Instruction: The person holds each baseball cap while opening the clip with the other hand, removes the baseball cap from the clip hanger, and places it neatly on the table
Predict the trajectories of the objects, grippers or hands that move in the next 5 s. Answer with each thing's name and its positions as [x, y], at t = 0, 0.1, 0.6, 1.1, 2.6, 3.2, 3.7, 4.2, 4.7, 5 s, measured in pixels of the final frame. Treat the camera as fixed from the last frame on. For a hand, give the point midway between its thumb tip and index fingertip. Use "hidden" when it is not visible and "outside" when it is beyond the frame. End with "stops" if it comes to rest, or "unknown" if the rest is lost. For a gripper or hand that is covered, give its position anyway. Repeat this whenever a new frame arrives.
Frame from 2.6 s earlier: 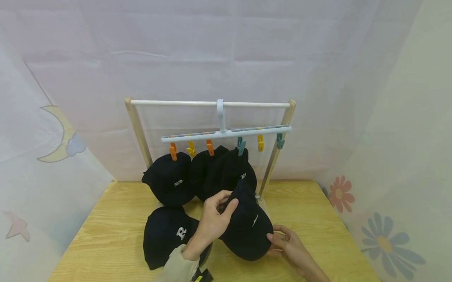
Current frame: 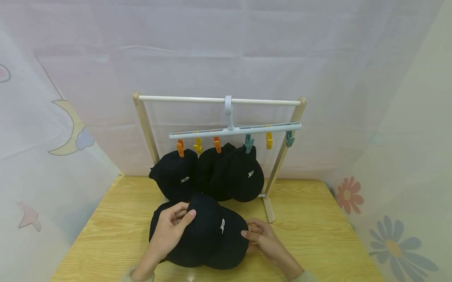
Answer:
black baseball cap with white R logo: [210, 230] [208, 230] [203, 230] [198, 232] [192, 235] stops
left hand: [200, 213] [198, 213] [190, 213] [182, 210] [176, 221] [172, 218] [169, 219] [168, 213] [174, 206] [179, 203]
right hand: [245, 231] [244, 231] [239, 229] [232, 231] [225, 236] [225, 234] [230, 230] [235, 224] [238, 218] [241, 213]

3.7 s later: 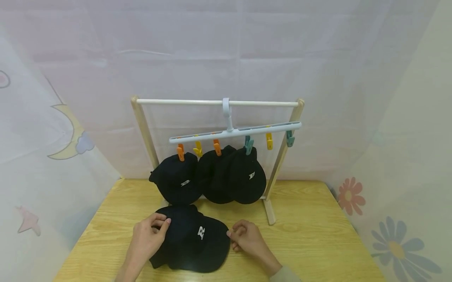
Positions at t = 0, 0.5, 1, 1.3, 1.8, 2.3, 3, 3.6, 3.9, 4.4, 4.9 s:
left hand: [172, 223] [170, 217] [176, 210] [181, 207] [188, 200] [199, 196] [209, 185] [215, 179] [218, 176] [220, 172] [225, 167]
right hand: [234, 233] [238, 227] [241, 220] [243, 215] [248, 202] [254, 190] [255, 176] [257, 166] [258, 163] [258, 154] [255, 147]

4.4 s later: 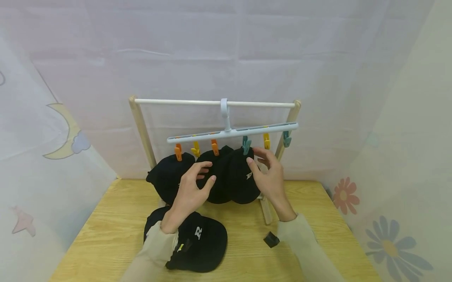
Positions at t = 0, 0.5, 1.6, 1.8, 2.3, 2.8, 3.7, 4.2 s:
black baseball cap with white B logo: [242, 175] [242, 175] [243, 178] [244, 179] [242, 180] [241, 183] [239, 187] [238, 193]
left hand: [218, 172] [223, 167] [238, 160] [239, 160] [239, 161] [239, 162] [241, 165] [241, 168]
right hand: [255, 155] [253, 148] [250, 140] stops

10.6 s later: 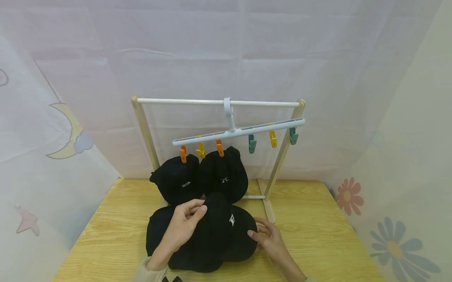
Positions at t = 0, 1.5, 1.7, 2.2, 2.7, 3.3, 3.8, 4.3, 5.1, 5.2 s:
black baseball cap with white B logo: [222, 228] [213, 232] [212, 233] [208, 234] [207, 236] [206, 237] stops
left hand: [213, 206] [201, 210] [200, 212] [196, 213] [193, 217] [191, 221] [192, 224] [191, 224] [187, 216] [188, 214]
right hand: [254, 227] [246, 228] [245, 228] [241, 230] [239, 232] [239, 234] [241, 236] [243, 236] [243, 225] [243, 222]

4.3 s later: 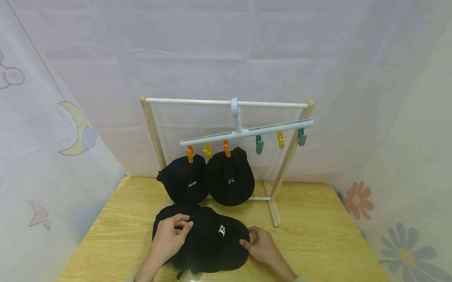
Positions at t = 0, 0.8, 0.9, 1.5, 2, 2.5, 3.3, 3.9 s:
left hand: [197, 224] [193, 216] [194, 214] [198, 204] [203, 193] [206, 185] [210, 174] [212, 168]
right hand: [248, 238] [248, 226] [248, 224] [249, 207] [249, 192] [246, 179] [242, 167] [238, 159]

